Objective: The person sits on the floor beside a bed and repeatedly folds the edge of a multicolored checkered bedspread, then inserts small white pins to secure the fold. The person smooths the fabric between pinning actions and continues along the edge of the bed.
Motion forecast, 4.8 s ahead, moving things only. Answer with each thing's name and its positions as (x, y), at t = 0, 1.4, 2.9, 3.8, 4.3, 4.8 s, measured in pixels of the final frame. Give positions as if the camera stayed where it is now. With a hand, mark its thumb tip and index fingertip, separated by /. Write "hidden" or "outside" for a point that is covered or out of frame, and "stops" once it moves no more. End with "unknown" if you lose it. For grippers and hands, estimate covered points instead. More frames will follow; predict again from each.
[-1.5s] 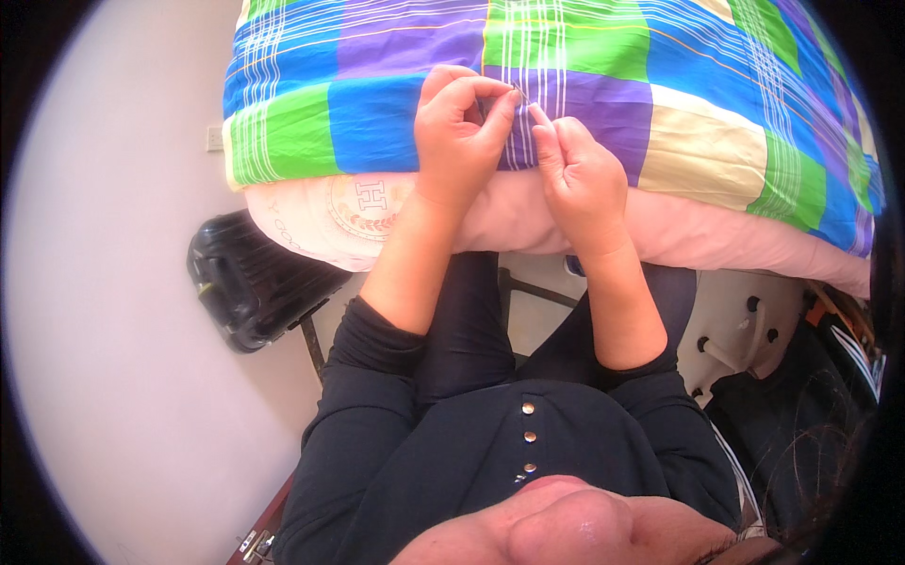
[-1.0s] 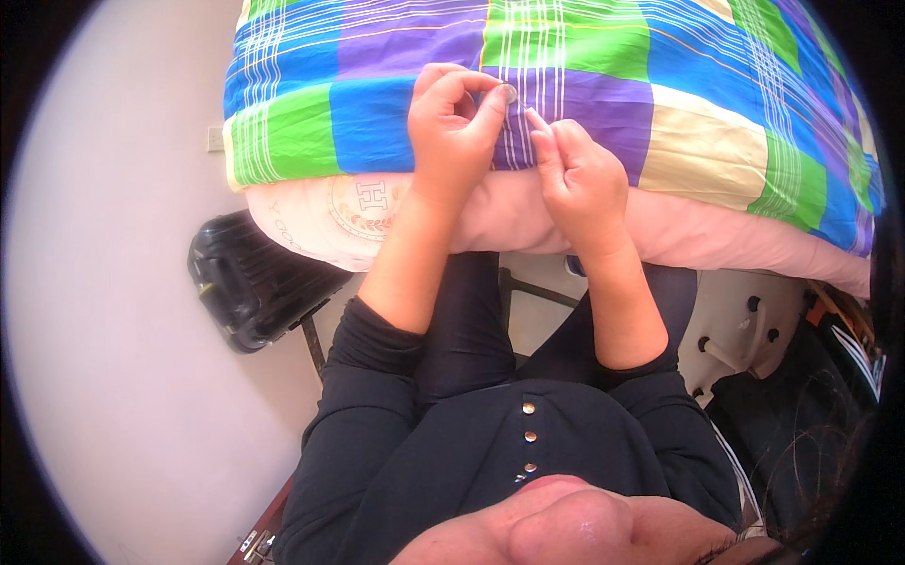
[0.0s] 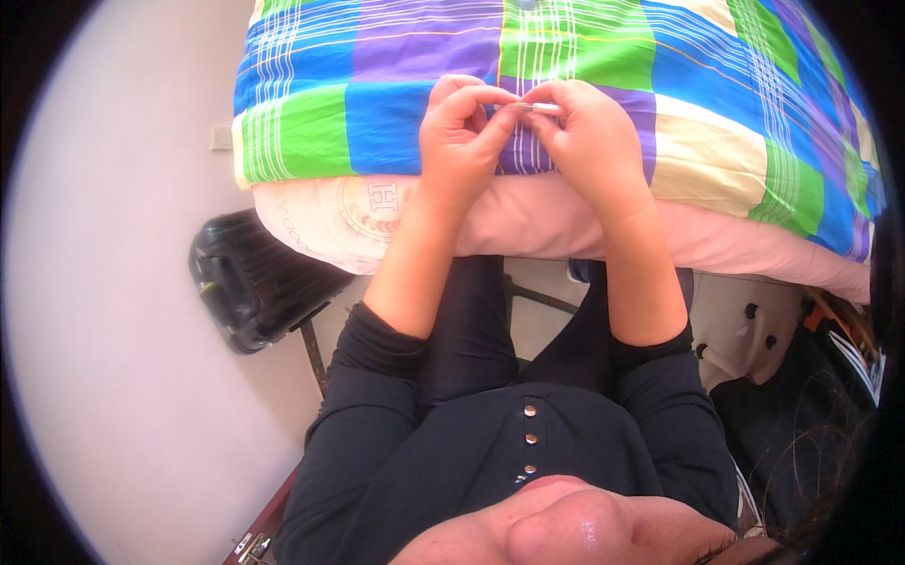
small white-handled pin tool: (544, 107) (565, 157) (576, 129) (568, 130) (554, 118) (550, 113)
left hand: (516, 109)/(510, 103) (529, 110)/(522, 101) (534, 104)/(529, 102) (524, 101)/(519, 108) stops
right hand: (530, 114)/(538, 100) (548, 120)/(558, 118) (554, 110)/(557, 102) (547, 117)/(550, 104) (541, 113)/(543, 102) (536, 111)/(535, 99)

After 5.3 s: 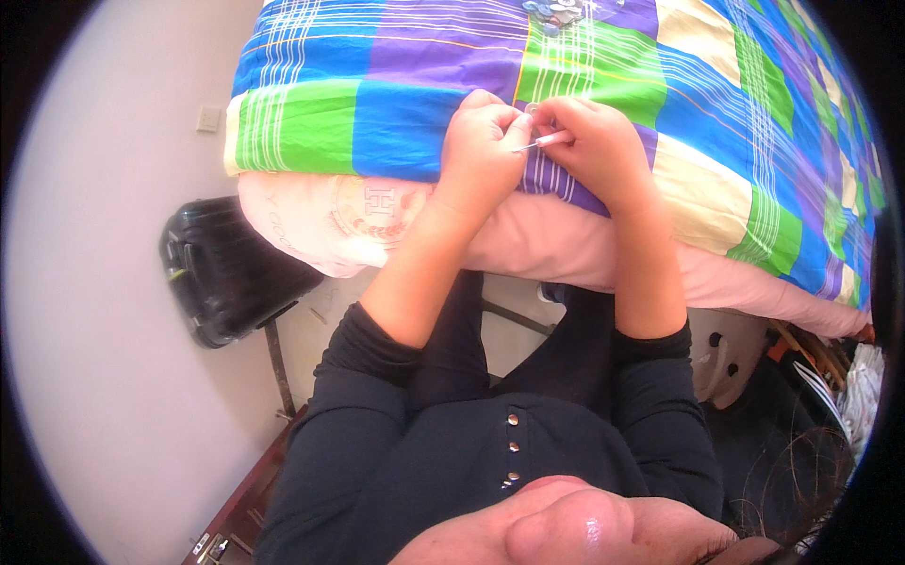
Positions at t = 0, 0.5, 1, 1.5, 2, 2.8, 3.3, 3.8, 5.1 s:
multicolored checkered bedspread: (587, 76) (591, 72) (596, 70) (607, 69) (612, 78) (606, 80) (597, 84) (603, 80) (605, 89)
small white-handled pin tool: (550, 138) (565, 123) (599, 105) (592, 104) (575, 120) (569, 135) (583, 133) (577, 137) (576, 142)
round gray quilt fastener: (530, 112) (536, 112) (551, 108) (545, 103) (542, 107) (544, 108) (550, 113) (546, 111) (547, 123)
left hand: (528, 121)/(523, 131) (532, 119)/(521, 130) (539, 192)/(544, 189) (537, 108)/(545, 98) (530, 118)/(538, 108) (533, 119)/(540, 109) (538, 125)/(533, 107) (539, 124)/(531, 104) (530, 124)/(532, 109)
right hand: (541, 138)/(541, 122) (551, 130)/(557, 117) (574, 112)/(574, 112) (567, 113)/(564, 111) (560, 122)/(567, 110) (564, 130)/(572, 127) (571, 131)/(578, 133) (568, 135)/(559, 104) (561, 135)/(552, 118)

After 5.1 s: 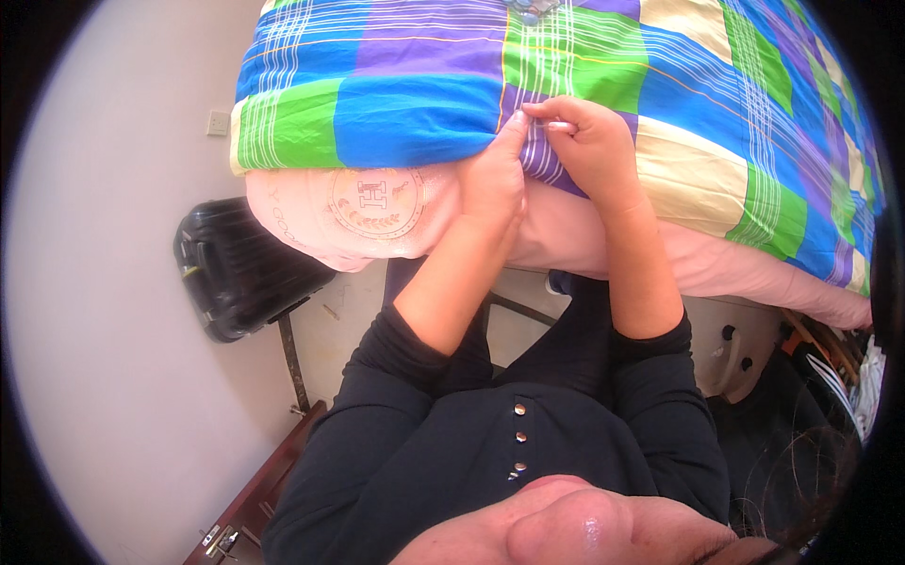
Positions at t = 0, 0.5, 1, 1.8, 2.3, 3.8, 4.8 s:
multicolored checkered bedspread: (594, 76) (615, 72) (644, 23) outside (687, 25) (608, 4) (673, 19)
small white-handled pin tool: (559, 127) (632, 146) (689, 245) (711, 220) (680, 265) (654, 316) (659, 334)
left hand: (514, 114)/(516, 99) (493, 166)/(505, 168) (323, 155)/(332, 140) (215, 136)/(213, 131) (342, 118)/(316, 85) (267, 134)/(288, 126) (291, 163)/(275, 151)
right hand: (543, 121)/(533, 105) (605, 125)/(601, 112) (678, 224)/(659, 220) (704, 187)/(697, 200) (665, 245)/(651, 242) (646, 308)/(641, 306) (653, 319)/(640, 318)

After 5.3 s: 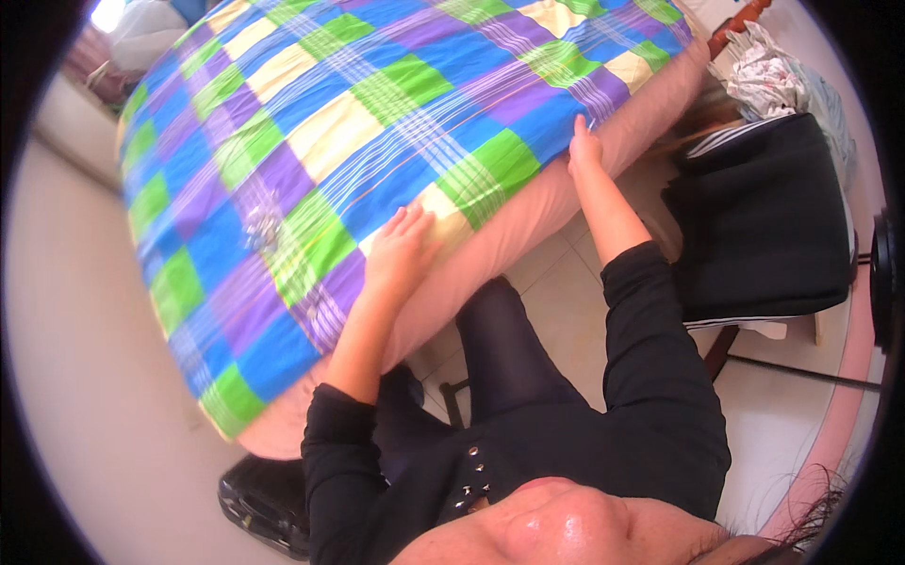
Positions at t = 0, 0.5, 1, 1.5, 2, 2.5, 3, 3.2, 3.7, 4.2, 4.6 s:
multicolored checkered bedspread: (361, 148) (407, 89) (426, 73) (415, 77) (426, 74) (425, 62) (458, 47) (447, 49) (457, 4) (464, 21) (483, 43)
small white-handled pin tool: hidden hidden hidden hidden hidden hidden hidden (540, 166) (503, 115) hidden hidden
left hand: (436, 249)/(428, 215) (522, 140)/(512, 123) (505, 128)/(500, 126) (482, 119)/(477, 113) (493, 90)/(484, 86) (477, 93)/(473, 89) (543, 155)/(528, 104) (518, 131)/(514, 104) (504, 57)/(495, 74) (527, 81)/(507, 88) (548, 129)/(538, 106)
right hand: (577, 116)/(570, 128) (574, 154)/(562, 152) (537, 154)/(534, 153) (548, 179)/(543, 173) (544, 179)/(531, 176) (553, 140)/(541, 142) (564, 147)/(532, 136) (552, 145)/(523, 136) (498, 97)/(487, 94) (483, 115)/(473, 111) (555, 131)/(539, 120)

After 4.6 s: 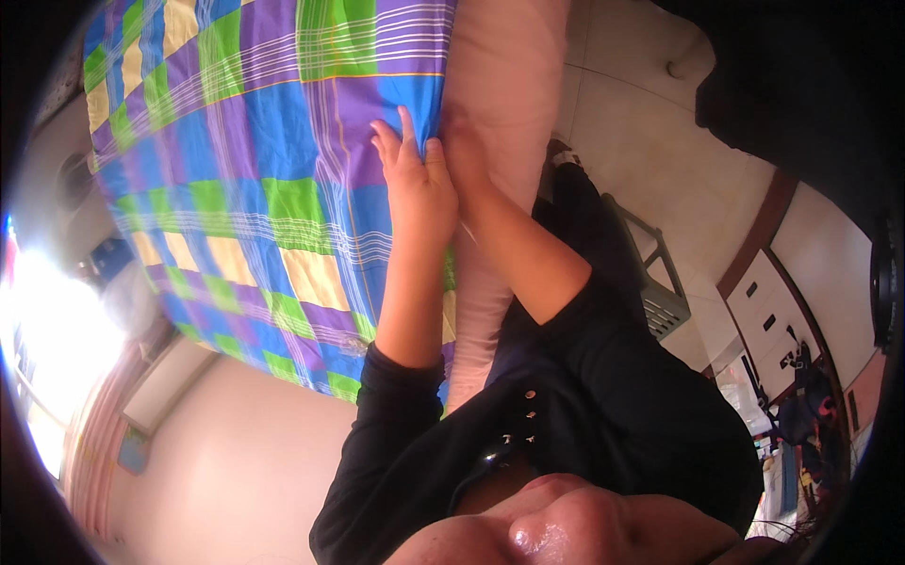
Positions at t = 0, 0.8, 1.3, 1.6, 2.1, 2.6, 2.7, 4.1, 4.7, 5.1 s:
multicolored checkered bedspread: (276, 177) (284, 153) (284, 153) (284, 153) (284, 153) (284, 153) (309, 196) (318, 120) (336, 111) (329, 104)
small white-handled pin tool: hidden hidden hidden hidden hidden (534, 21) (470, 53) hidden hidden (513, 50)
dark gray plastic stool: (651, 271) (632, 274) (636, 220) (635, 240) (605, 169) (583, 170) stops
left hand: (433, 140)/(396, 108) (422, 130)/(380, 98) (451, 138)/(420, 102) (456, 139)/(434, 108) (442, 130)/(407, 101) (406, 85)/(383, 89) (411, 92)/(392, 101) (421, 165)/(419, 151) (416, 260)/(416, 242) (444, 283)/(422, 254)
right hand: (443, 103)/(416, 105) (638, 272)/(638, 281) (655, 195)/(655, 205) (666, 140)/(670, 150) (668, 80)/(669, 87) (523, 32)/(517, 36) (458, 69)/(453, 66) outside outside (484, 61)/(479, 59)

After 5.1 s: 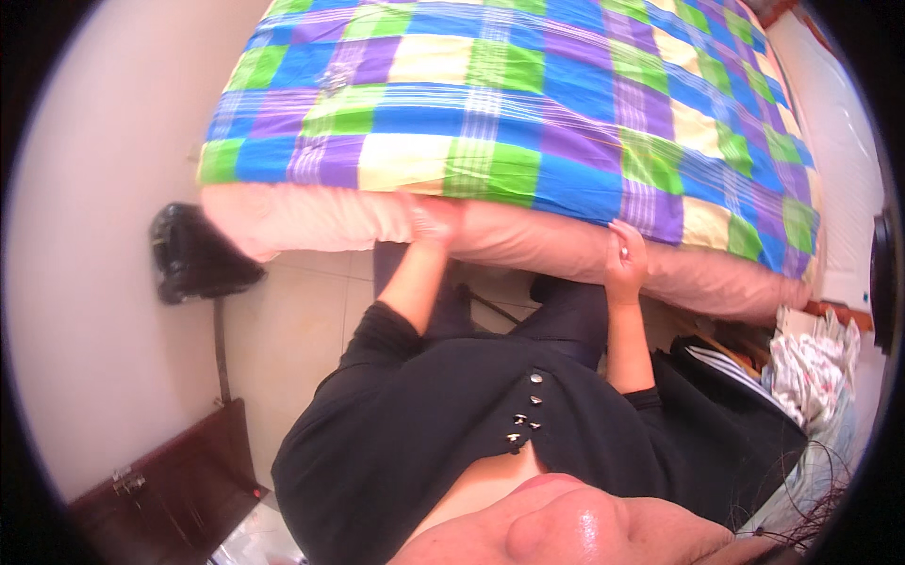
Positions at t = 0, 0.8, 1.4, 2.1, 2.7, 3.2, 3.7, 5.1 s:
small white-handled pin tool: (624, 251) (582, 286) (566, 191) (603, 182) (629, 176) (624, 182) (637, 168) (559, 324)
clear plastic bag of fasteners: (335, 79) (346, 74) (532, 152) (529, 138) (535, 134) (527, 127) (525, 125) (517, 179)
round gray quilt fastener: hidden hidden hidden hidden (611, 159) (607, 167) (618, 148) (606, 204)
left hand: (399, 181)/(427, 162) (363, 79)/(358, 68) (518, 179)/(526, 165) (516, 165)/(524, 159) (524, 135)/(529, 129) (521, 134)/(515, 127) (516, 125)/(508, 123) (530, 307)/(541, 299)
right hand: (617, 233)/(616, 230) (567, 273)/(565, 267) (552, 183)/(549, 182) (525, 150)/(531, 146) (609, 163)/(611, 167) (605, 171)/(606, 176) (619, 159)/(620, 157) (535, 317)/(543, 314)

